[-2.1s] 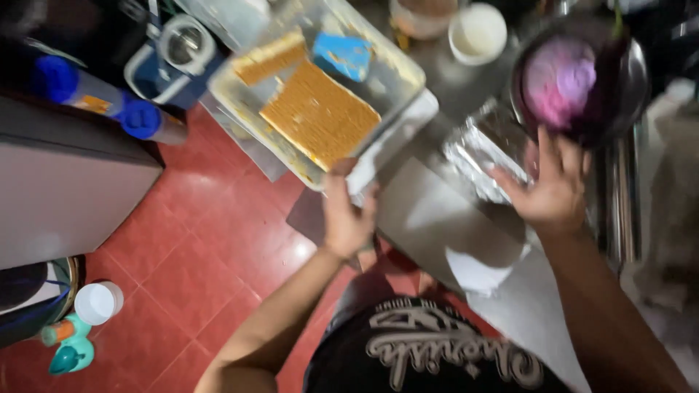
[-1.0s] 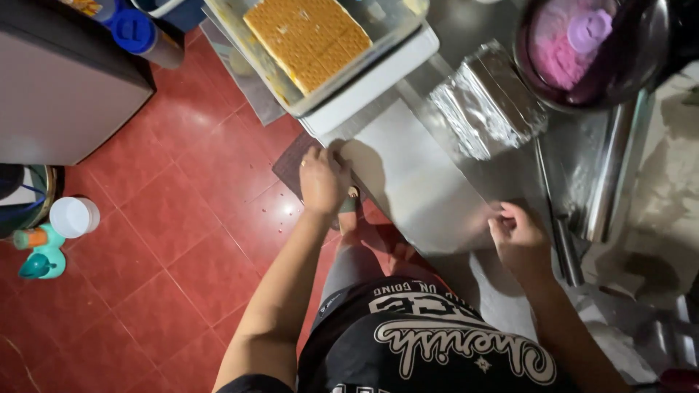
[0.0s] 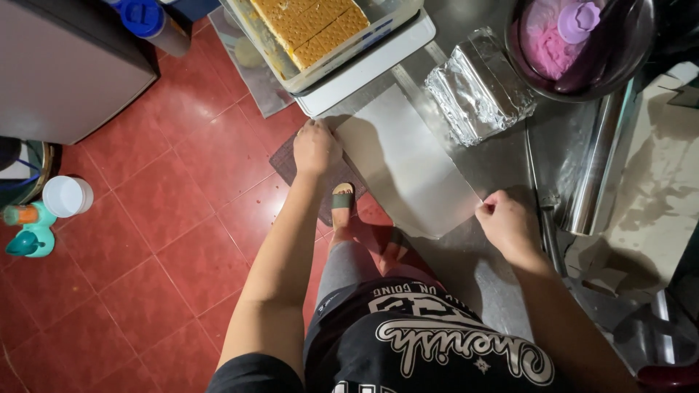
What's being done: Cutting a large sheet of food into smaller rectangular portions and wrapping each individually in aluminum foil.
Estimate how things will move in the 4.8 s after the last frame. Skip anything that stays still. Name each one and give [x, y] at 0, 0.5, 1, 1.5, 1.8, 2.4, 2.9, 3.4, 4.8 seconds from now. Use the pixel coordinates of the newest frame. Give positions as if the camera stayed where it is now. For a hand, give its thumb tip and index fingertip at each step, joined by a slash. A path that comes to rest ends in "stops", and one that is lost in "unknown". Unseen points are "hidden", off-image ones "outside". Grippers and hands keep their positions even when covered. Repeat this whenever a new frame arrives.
graham cracker dessert bar: outside outside outside outside outside outside outside [406, 135] [406, 175]
left hand: [332, 134]/[325, 134] [337, 138]/[331, 136] [340, 132]/[335, 125] [340, 138]/[334, 131] [343, 143]/[337, 137] outside outside [388, 125]/[393, 124] [402, 187]/[412, 174]
right hand: [479, 207]/[486, 208] [488, 211]/[492, 204] [487, 204]/[498, 191] [480, 207]/[493, 195] [476, 214]/[491, 200] [353, 147]/[355, 139] [402, 209]/[407, 209] [445, 235]/[454, 229] [405, 250]/[412, 234]

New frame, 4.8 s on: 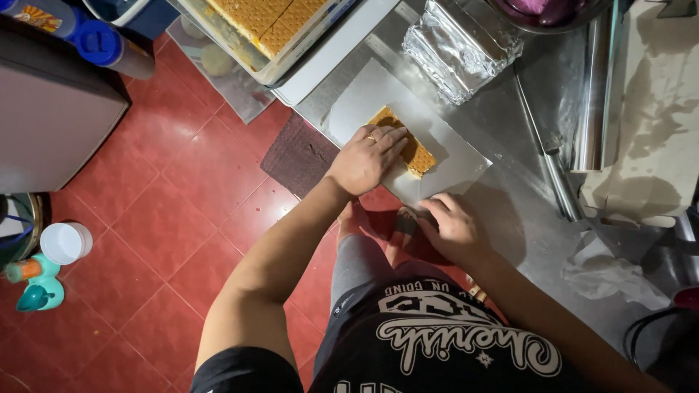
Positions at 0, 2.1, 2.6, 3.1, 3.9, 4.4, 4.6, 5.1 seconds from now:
left hand: [401, 155]/[409, 140] [507, 272]/[504, 280] [509, 287]/[504, 293] [519, 270]/[514, 276] [494, 243]/[490, 252] [542, 270]/[538, 277] [553, 275]/[551, 284] [495, 265]/[499, 270]

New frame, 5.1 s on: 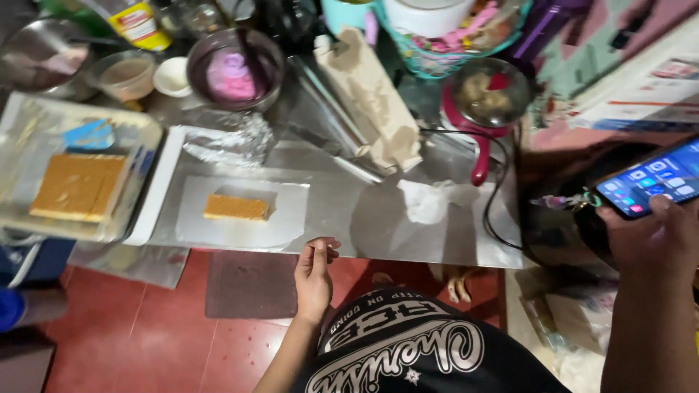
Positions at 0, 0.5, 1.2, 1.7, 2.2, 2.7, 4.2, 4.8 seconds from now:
black smartphone with charm: [655, 180] [391, 174] [230, 248] [254, 258] [264, 259] [263, 260] [255, 261] [258, 259]
left hand: [319, 244]/[333, 246] [212, 280]/[225, 284] [188, 310]/[201, 307] [260, 303]/[244, 286] [279, 300]/[260, 283] [279, 298]/[262, 282] stops
right hand: [632, 200]/[665, 168] [394, 225]/[376, 186] [269, 274]/[236, 247] [289, 270]/[257, 255] [292, 261]/[271, 255] [301, 267]/[270, 258] [291, 273]/[262, 260] [293, 272]/[264, 257]

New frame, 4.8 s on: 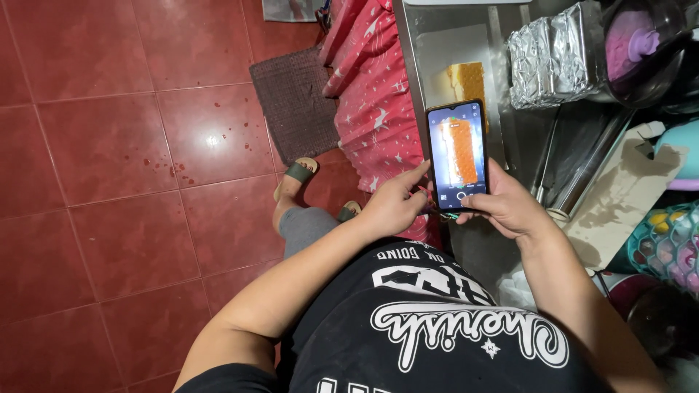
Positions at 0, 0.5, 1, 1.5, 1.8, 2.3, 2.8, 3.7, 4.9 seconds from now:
black smartphone with charm: [458, 156] [459, 155] [464, 162] [499, 199] [520, 181] [539, 141] [510, 155] [495, 141] [465, 148]
left hand: [418, 193]/[426, 162] [421, 193]/[428, 163] [423, 196]/[433, 166] [421, 153]/[430, 141] [440, 162]/[444, 157] [458, 171]/[463, 168] [464, 181]/[465, 180] [437, 187]/[442, 183] [436, 191]/[441, 168]
right hand: [459, 202]/[458, 162] [462, 201]/[462, 165] [467, 208]/[466, 170] [500, 244]/[500, 205] [524, 226]/[521, 192] [551, 187]/[537, 156] [522, 202]/[509, 160] [500, 191]/[495, 152] [463, 196]/[468, 159]

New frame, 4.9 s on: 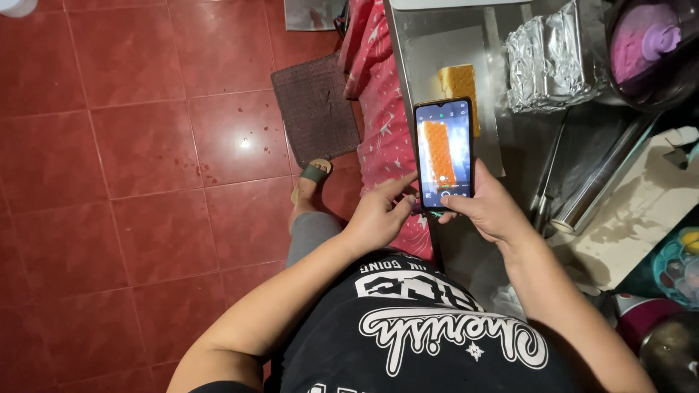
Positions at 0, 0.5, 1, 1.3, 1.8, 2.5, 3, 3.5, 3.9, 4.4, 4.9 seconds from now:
black smartphone with charm: [444, 154] [436, 153] [439, 155] [438, 155] [461, 178] [492, 357] outside outside outside outside outside
left hand: [408, 197]/[416, 173] [401, 199]/[405, 174] [402, 201]/[407, 176] [402, 202]/[407, 176] [404, 200]/[415, 180] [416, 196]/[423, 200] [467, 286]/[470, 289] [515, 303]/[510, 303] [529, 309]/[527, 314] [535, 310]/[526, 313] [530, 307]/[525, 308]
right hand: [441, 202]/[448, 165] [433, 200]/[441, 167] [433, 200]/[440, 167] [435, 202]/[441, 167] [460, 225]/[465, 193] [477, 368]/[493, 354] outside outside outside outside outside

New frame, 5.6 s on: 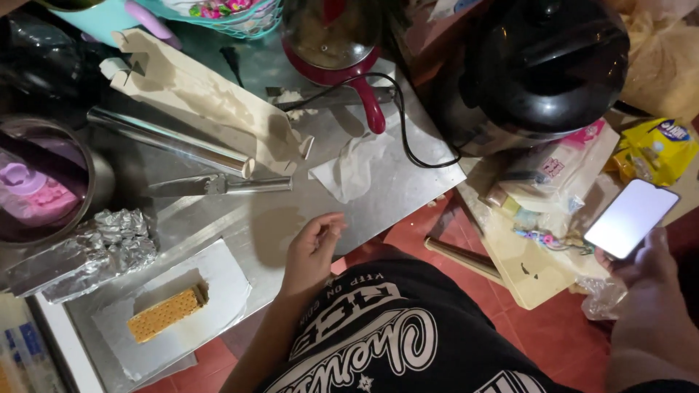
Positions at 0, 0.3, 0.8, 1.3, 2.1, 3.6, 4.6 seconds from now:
aluminum foil sheet: [173, 309] [173, 309] [173, 309] [173, 309] [178, 308] [169, 309] [154, 316]
black smartphone with charm: [631, 218] [604, 223] [603, 219] hidden hidden hidden hidden
left hand: [337, 229]/[344, 218] [338, 224]/[343, 213] [335, 221]/[342, 211] [238, 320]/[239, 310] [142, 367]/[135, 373] [114, 371]/[121, 363] [134, 347]/[128, 349]
right hand: [654, 223]/[630, 219] [629, 229]/[607, 233] [616, 239]/[619, 249] [348, 267]/[351, 257] [230, 328]/[228, 319] [209, 346]/[204, 329] [166, 323]/[172, 313]

